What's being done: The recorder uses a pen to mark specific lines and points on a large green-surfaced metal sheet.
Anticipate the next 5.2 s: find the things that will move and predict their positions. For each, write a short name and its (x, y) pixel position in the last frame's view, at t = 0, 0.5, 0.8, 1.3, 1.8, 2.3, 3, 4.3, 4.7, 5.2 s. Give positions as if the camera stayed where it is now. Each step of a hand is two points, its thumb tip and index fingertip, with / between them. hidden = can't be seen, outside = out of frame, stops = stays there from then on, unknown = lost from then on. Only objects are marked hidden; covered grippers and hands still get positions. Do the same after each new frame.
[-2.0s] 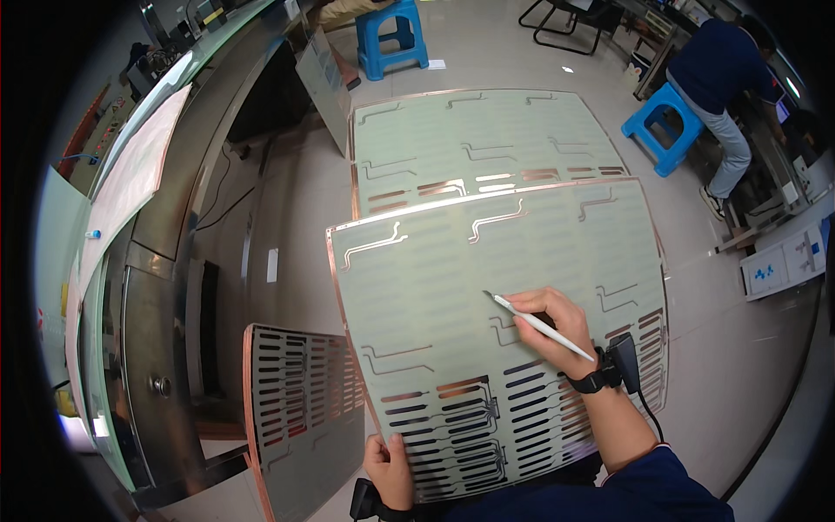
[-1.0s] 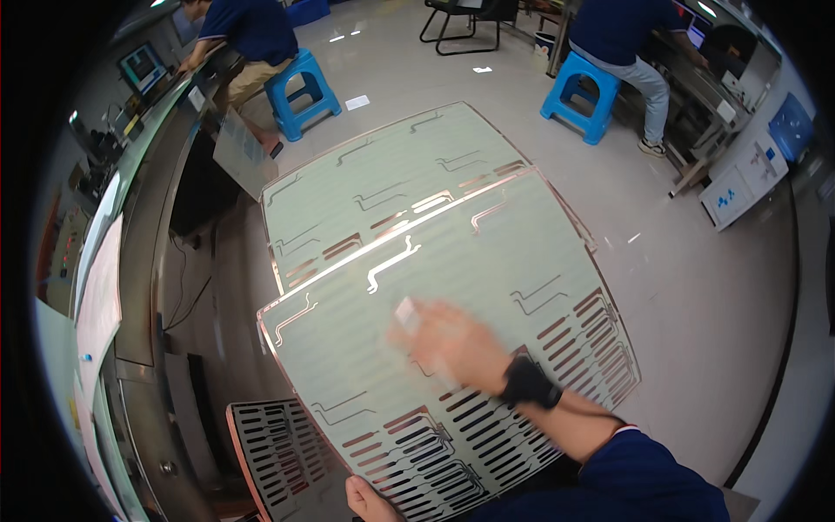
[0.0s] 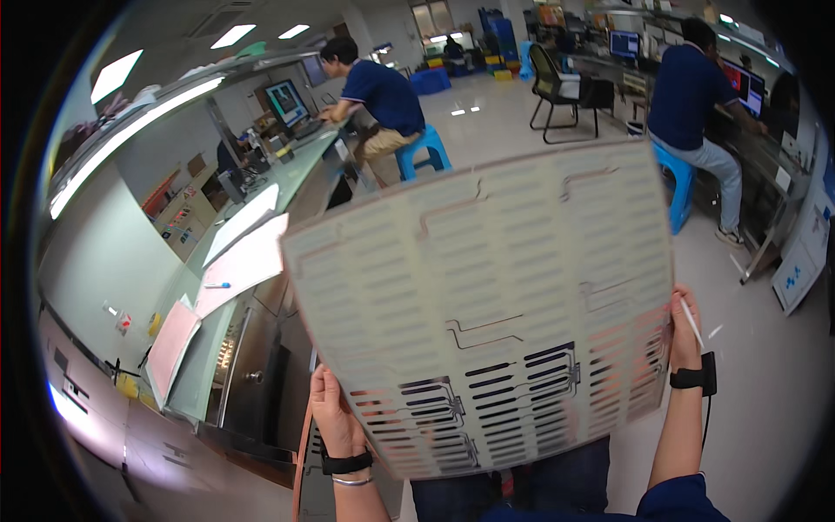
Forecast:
green sheet with copper traces: (496, 326) (507, 350) (504, 368) (466, 405) (405, 464) (339, 447) stops
green sheet with copper traces: (489, 253) (489, 253) (489, 253) (489, 253) (489, 253) (489, 253) (497, 283) (510, 344) (504, 370) (504, 375)
white pen-shaped tool: (691, 322) (672, 316) (657, 310) (620, 298) (429, 452) (519, 384) (636, 319) (673, 384) (675, 398) (569, 361)
left hand: (325, 376)/(332, 364) (341, 386)/(339, 358) (362, 421)/(371, 396) (392, 452)/(380, 441) (410, 517)/(420, 508) (387, 501)/(395, 495) (402, 350)/(402, 370) (381, 427)/(398, 433) (390, 457)/(402, 463) (408, 449)/(401, 436)
right hand: (671, 294)/(664, 289) (687, 265)/(676, 250) (677, 284)/(656, 277) (565, 317)/(544, 311) (408, 457)/(403, 438) (497, 361)/(490, 355) (629, 313)/(631, 300) (659, 370)/(652, 383) (665, 379)/(661, 377) (548, 353)/(544, 343)

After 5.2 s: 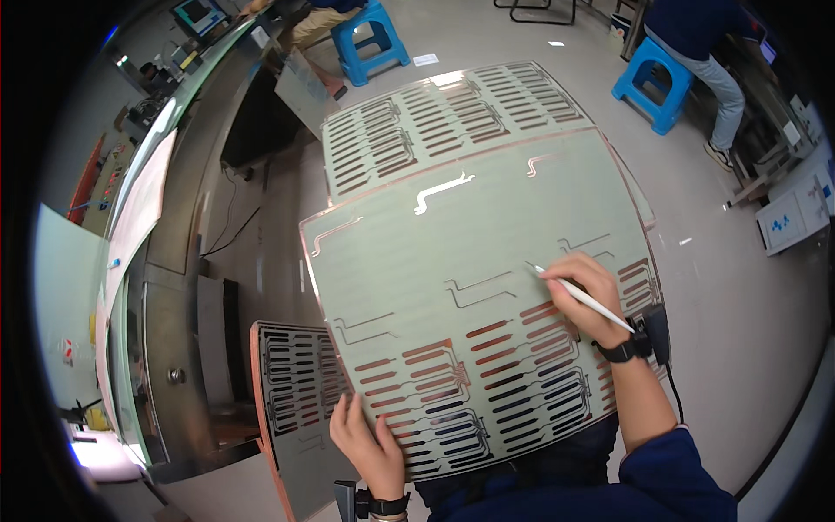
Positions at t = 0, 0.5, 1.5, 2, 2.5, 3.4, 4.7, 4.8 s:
green sheet with copper traces: (485, 300) (501, 268) (492, 268) (495, 263) (495, 263) hidden (495, 267) (489, 267)
white pen-shaped tool: (583, 298) (559, 295) (566, 293) (564, 293) (565, 292) (565, 292) (548, 306) (546, 305)
left hand: (378, 417)/(367, 402) (520, 319)/(528, 292) (502, 326)/(514, 297) (512, 310)/(520, 283) (511, 310)/(519, 283) unknown
right hand: (554, 284)/(548, 269) (532, 283)/(530, 266) (535, 283)/(533, 265) (533, 279)/(531, 263) (533, 279)/(531, 263) (533, 279)/(529, 265) (518, 295)/(518, 280) (515, 295)/(516, 281)

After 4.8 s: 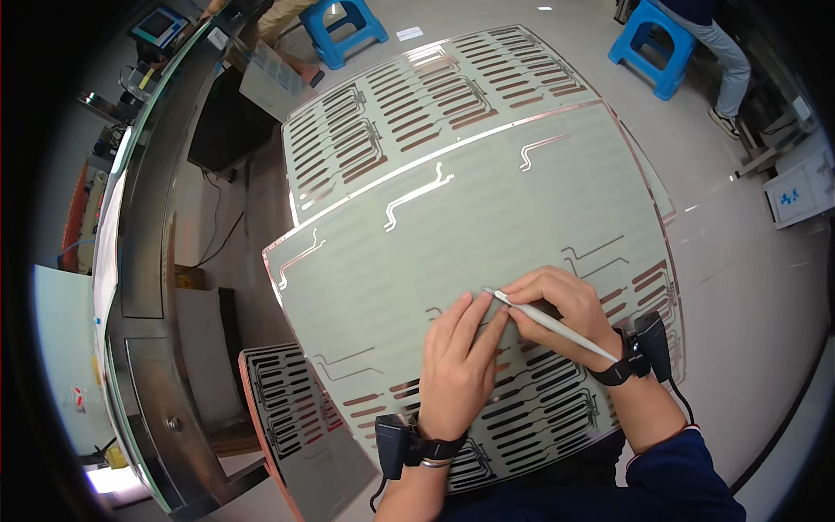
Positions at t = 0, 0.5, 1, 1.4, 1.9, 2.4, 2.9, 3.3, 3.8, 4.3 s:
green sheet with copper traces: (480, 298) (481, 298) (477, 305) (461, 315) stops
white pen-shaped tool: (552, 325) (567, 307) (570, 303) (491, 312) (494, 310) stops
left hand: (487, 344)/(500, 310) (494, 328)/(494, 287) (452, 333)/(461, 297) (446, 330)/(447, 304) stops
right hand: (515, 313)/(516, 298) (523, 294)/(527, 280) (520, 292)/(517, 277) (454, 306)/(445, 290) (456, 301)/(448, 288) stops

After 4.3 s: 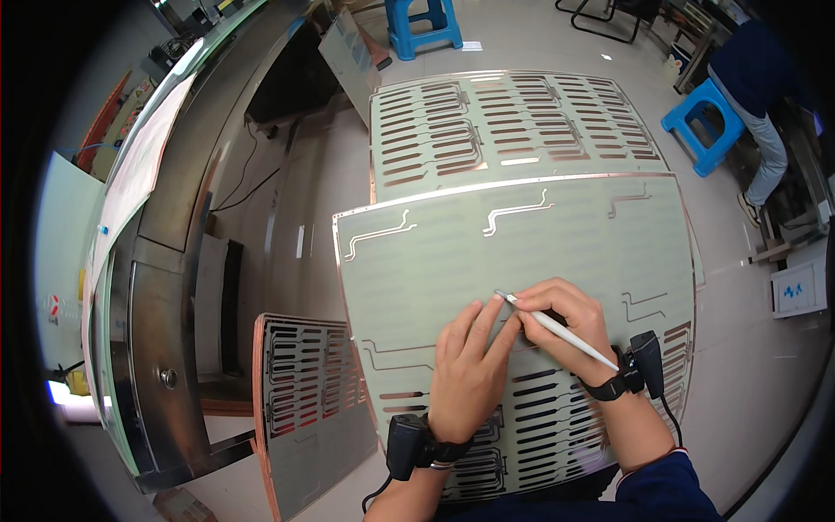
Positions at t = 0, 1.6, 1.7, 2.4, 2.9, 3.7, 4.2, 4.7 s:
white pen-shaped tool: (558, 330) (574, 309) (587, 301) (585, 288) (600, 277) (504, 276) stops
left hand: (501, 345)/(511, 319) (492, 331)/(488, 290) (500, 330)/(496, 286) (533, 302)/(542, 274) (463, 282)/(468, 240) (457, 304)/(456, 270) unknown
right hand: (522, 314)/(520, 303) (525, 301)/(524, 290) (540, 289)/(540, 277) (551, 269)/(554, 258) (566, 262)/(566, 251) (466, 265)/(465, 253) stops

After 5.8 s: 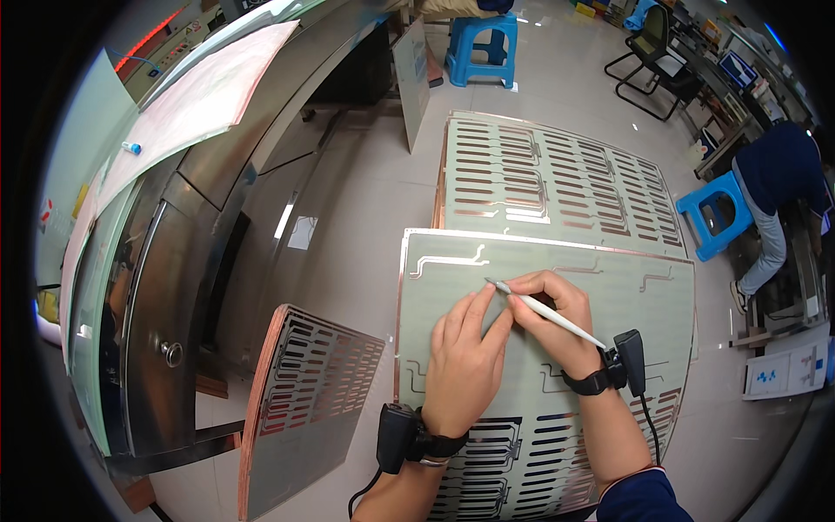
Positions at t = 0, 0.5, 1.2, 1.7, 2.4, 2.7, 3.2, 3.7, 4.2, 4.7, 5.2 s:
white pen-shaped tool: (548, 315) (562, 316) (588, 305) (585, 303) (523, 350) (499, 347) (499, 348) (501, 347) (504, 365) (506, 361) (640, 332)
right hand: (510, 301)/(511, 289) (523, 303)/(525, 297) (553, 284)/(557, 274) (551, 283)/(556, 275) (486, 331)/(487, 322) (461, 335)/(462, 325) (464, 335)/(468, 326) (464, 334)/(468, 326) (465, 359)/(468, 351) (468, 356)/(471, 348) (624, 305)/(626, 300)

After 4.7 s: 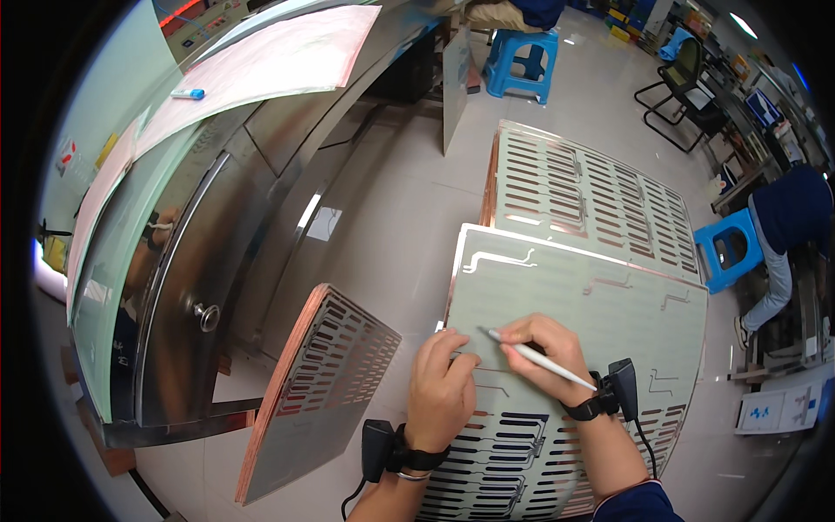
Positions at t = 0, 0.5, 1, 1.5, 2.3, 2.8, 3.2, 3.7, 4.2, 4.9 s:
white pen-shaped tool: (539, 359) (658, 344) (525, 327) (515, 324) (546, 308) (581, 404) (568, 397) (572, 398) (567, 408) (569, 408)
left hand: (460, 370)/(474, 361) (545, 296)/(544, 252) (464, 343)/(478, 314) (470, 346)/(481, 313) (447, 336)/(450, 302) (499, 404)/(521, 375) (503, 411)/(529, 385) (503, 414)/(529, 390) stops
right hand: (503, 351)/(508, 344) (646, 318)/(648, 314) (490, 314)/(490, 300) (484, 306)/(485, 294) (514, 288)/(519, 278) (557, 386)/(560, 374) (541, 381)/(545, 370) (543, 383)/(548, 376) (537, 398)/(541, 390) (536, 397)/(542, 391)

